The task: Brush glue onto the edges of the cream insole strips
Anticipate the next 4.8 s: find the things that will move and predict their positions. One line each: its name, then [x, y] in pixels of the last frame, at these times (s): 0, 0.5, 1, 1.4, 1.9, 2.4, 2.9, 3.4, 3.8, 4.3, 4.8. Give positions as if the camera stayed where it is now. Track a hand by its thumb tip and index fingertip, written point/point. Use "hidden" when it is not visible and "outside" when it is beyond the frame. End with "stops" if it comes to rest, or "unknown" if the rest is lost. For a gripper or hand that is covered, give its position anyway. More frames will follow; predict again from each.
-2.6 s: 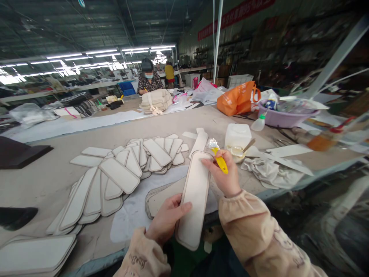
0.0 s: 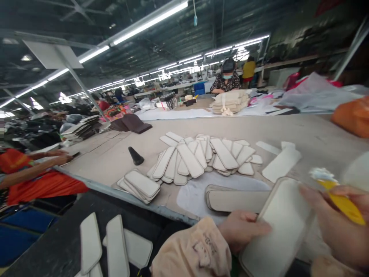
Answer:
yellow glue brush: hidden [347, 196] [336, 197] [303, 202] [240, 198] [302, 201] [242, 216] [264, 206] [311, 212] [261, 204] outside
cream insole strip with dark edge: [278, 229] [205, 164] [189, 158] stops
left hand: [276, 230]/[273, 232] [207, 162]/[208, 164] [188, 153]/[183, 151] [228, 212]/[218, 179] [220, 210]/[216, 182] [219, 207]/[217, 181] [219, 207]/[216, 178] [220, 209]/[216, 177] [219, 207]/[216, 178] [220, 208]/[214, 179] [268, 173]/[264, 171]

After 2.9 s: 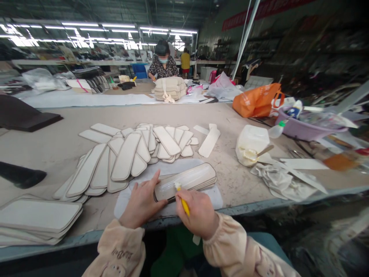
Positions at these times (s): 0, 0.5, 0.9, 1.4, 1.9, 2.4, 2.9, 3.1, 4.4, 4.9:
yellow glue brush: [183, 200] [199, 182] [225, 174] [196, 182] [283, 163] [296, 165] [287, 165] [286, 164] [281, 163] [283, 163]
cream insole strip: [209, 142] [209, 142] [209, 142] [209, 142] [209, 142] [209, 142] [209, 142] [209, 142] [211, 140] [211, 152]
left hand: [165, 199]/[159, 170] [166, 201]/[159, 169] [165, 199]/[160, 170] [165, 200]/[158, 171] [201, 152]/[199, 151] [209, 154]/[207, 151] [210, 155]/[205, 153] [209, 154]/[205, 152] [213, 151]/[212, 147] unknown
right hand: [179, 199]/[176, 199] [197, 177]/[192, 182] [224, 169]/[218, 172] [197, 175]/[192, 181] [289, 161]/[279, 160] [301, 162]/[292, 160] [290, 161]/[281, 160] [288, 161]/[280, 159] [285, 160]/[275, 159] [285, 159]/[276, 158]

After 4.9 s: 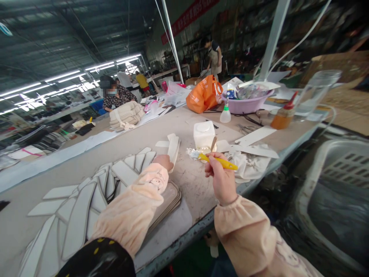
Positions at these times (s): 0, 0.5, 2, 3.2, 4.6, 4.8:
yellow glue brush: [213, 160] [191, 165] [174, 185] [175, 185] [160, 196] [158, 195]
cream insole strip: [167, 169] [154, 208] [151, 215] [151, 217] [137, 217] [128, 217]
right hand: [211, 156]/[208, 157] [181, 172]/[186, 166] [167, 193]/[169, 186] [169, 194]/[170, 186] [156, 209]/[155, 203] [152, 212]/[153, 204]

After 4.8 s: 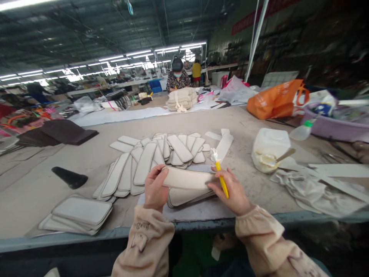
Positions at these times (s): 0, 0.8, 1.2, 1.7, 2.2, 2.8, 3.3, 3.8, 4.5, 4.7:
yellow glue brush: [220, 175] [227, 177] [232, 178] [233, 175] [237, 176] [237, 178] [236, 178] [246, 176] [195, 189] [191, 192]
cream insole strip: [188, 179] [187, 181] [193, 181] [188, 178] [189, 179] [193, 179] [180, 173] [141, 165] stops
left hand: [168, 170]/[166, 169] [157, 165]/[159, 163] [157, 165]/[160, 162] [169, 170]/[170, 164] [168, 171]/[172, 164] [168, 171]/[172, 165] [169, 170]/[167, 165] [146, 152]/[141, 150] [180, 208]/[172, 178] [181, 208]/[171, 177]
right hand: [211, 185]/[215, 179] [214, 184]/[226, 178] [217, 182]/[229, 176] [219, 179]/[231, 175] [223, 180]/[233, 175] [221, 178]/[233, 175] [225, 182]/[233, 177] [240, 174]/[237, 174] [191, 184]/[189, 190] [187, 186]/[185, 193]

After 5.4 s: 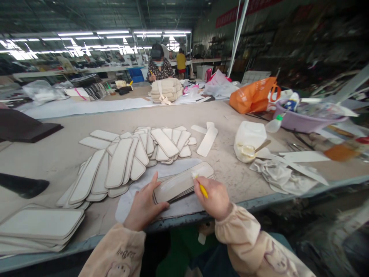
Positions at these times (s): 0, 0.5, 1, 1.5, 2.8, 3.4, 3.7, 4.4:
yellow glue brush: [200, 185] [182, 194] [210, 179] [227, 168] [280, 160] [273, 158] [252, 158] [220, 167]
cream insole strip: [207, 142] [207, 142] [207, 142] [207, 142] [209, 141] [208, 136] [208, 158] [183, 181]
left hand: [166, 202]/[157, 173] [167, 205]/[155, 171] [166, 204]/[157, 173] [165, 207]/[158, 175] [206, 155]/[203, 152] [204, 133]/[201, 135] [187, 156]/[181, 156] [155, 188]/[154, 190]
right hand: [200, 179]/[200, 182] [178, 190]/[176, 198] [207, 175]/[204, 181] [228, 161]/[218, 168] [282, 154]/[270, 157] [271, 156]/[263, 152] [244, 159]/[245, 155] [212, 171]/[215, 167]

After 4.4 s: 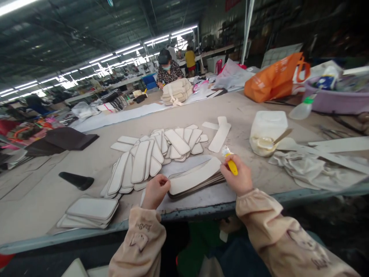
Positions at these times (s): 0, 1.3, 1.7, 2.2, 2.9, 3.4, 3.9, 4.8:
yellow glue brush: [230, 162] [228, 161] [226, 161] [227, 162] [195, 182] [224, 162] [224, 161] [236, 161]
left hand: [169, 182]/[169, 184] [173, 184]/[171, 179] [173, 185]/[171, 182] [173, 187]/[170, 183] [173, 186]/[170, 183] [173, 186]/[171, 182] [172, 187]/[168, 184] [163, 166]/[163, 162]
right hand: [223, 166]/[225, 162] [219, 164]/[223, 160] [218, 166]/[222, 162] [216, 167]/[222, 161] [191, 195]/[191, 187] [217, 166]/[219, 162] [217, 167]/[219, 160] [221, 165]/[233, 161]

